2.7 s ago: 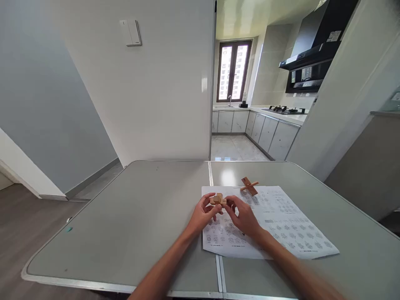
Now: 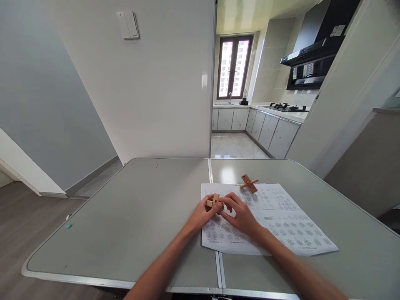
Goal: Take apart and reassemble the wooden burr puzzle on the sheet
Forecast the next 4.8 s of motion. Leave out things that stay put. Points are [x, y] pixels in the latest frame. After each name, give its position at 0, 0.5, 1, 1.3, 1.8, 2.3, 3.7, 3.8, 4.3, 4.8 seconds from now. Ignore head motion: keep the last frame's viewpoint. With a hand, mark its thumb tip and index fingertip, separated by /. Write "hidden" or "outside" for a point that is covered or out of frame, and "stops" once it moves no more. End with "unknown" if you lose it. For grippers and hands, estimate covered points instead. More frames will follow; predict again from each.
left hand: [221, 204]/[221, 198] [215, 195]/[219, 196] [205, 191]/[207, 189] [206, 192]/[207, 190] [211, 194]/[213, 192] [221, 204]/[220, 200] [208, 195]/[206, 197] [209, 197]/[207, 200] [210, 201]/[209, 203] [210, 201]/[208, 202]
right hand: [221, 210]/[217, 202] [221, 207]/[219, 203] [223, 202]/[223, 202] [222, 204]/[222, 203] [225, 200]/[223, 199] [223, 202]/[221, 204] [228, 194]/[231, 198] [227, 196]/[230, 198] [223, 200]/[225, 201] [224, 200]/[224, 200]

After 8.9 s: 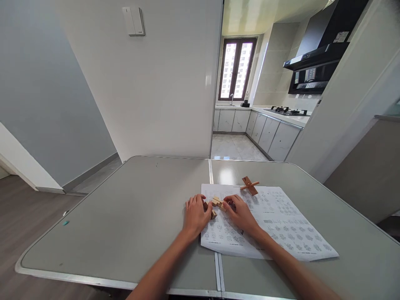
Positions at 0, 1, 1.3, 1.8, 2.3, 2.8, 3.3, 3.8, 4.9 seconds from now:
left hand: [210, 202]/[207, 200] [210, 202]/[206, 200] [210, 202]/[207, 200] [210, 202]/[207, 200] [213, 204]/[209, 199] [218, 212]/[210, 200] [219, 220]/[216, 200] [224, 224]/[214, 206] [219, 212]/[210, 194]

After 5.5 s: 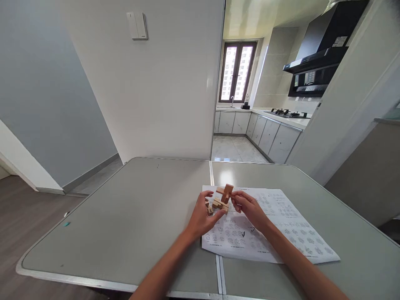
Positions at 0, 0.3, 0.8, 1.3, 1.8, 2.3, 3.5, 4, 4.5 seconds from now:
brown wooden cross puzzle: [227, 194] [219, 208] [219, 213] [220, 213] [222, 215] [223, 216] [213, 203] [210, 201] [219, 204]
left hand: [223, 212]/[214, 194] [229, 223]/[222, 196] [231, 231]/[225, 199] [231, 230]/[222, 199] [232, 232]/[225, 202] [234, 235]/[224, 200] [223, 211]/[213, 195] [203, 193]/[213, 196] [226, 213]/[222, 196]
right hand: [236, 196]/[232, 196] [230, 206]/[224, 204] [229, 210]/[226, 211] [228, 208]/[228, 210] [227, 209]/[227, 213] [226, 207]/[226, 211] [229, 202]/[227, 201] [229, 203]/[227, 201] [222, 212]/[222, 215]

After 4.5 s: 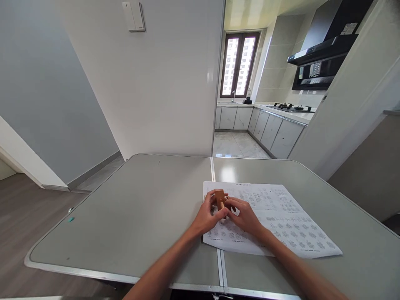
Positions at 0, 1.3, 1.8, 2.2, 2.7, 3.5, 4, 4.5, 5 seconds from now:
left hand: [227, 208]/[223, 192] [218, 201]/[213, 212] [220, 202]/[213, 213] [214, 196]/[214, 202] [212, 199]/[214, 192] [200, 193]/[198, 186] [190, 186]/[190, 184] [186, 180]/[187, 180] [187, 181]/[189, 184]
right hand: [223, 207]/[222, 210] [228, 199]/[229, 205] [228, 199]/[230, 208] [237, 193]/[234, 196] [232, 197]/[227, 192] [238, 193]/[232, 194] [243, 197]/[240, 199] stops

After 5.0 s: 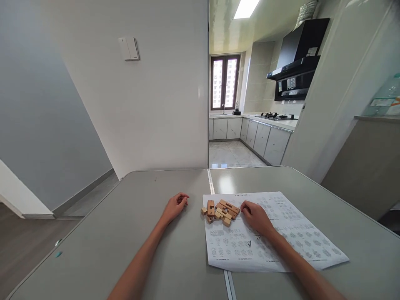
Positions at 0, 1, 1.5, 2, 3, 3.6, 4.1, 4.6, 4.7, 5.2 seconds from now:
light wooden burr puzzle: [222, 216] [222, 216] [219, 214] [217, 216] [219, 209] stops
left hand: [188, 197]/[190, 199] [203, 214]/[201, 203] [214, 226]/[209, 203] [211, 225]/[208, 201] [220, 218]/[214, 199] [218, 217]/[212, 199] [218, 217]/[212, 199] [218, 218]/[213, 200] stops
right hand: [246, 209]/[243, 213] [237, 211]/[234, 211] [228, 225]/[224, 213] [231, 222]/[226, 213] [231, 211]/[229, 205] [231, 210]/[228, 203] [229, 212]/[230, 210] [235, 210]/[230, 210] [236, 209]/[230, 210] [229, 216]/[227, 211]

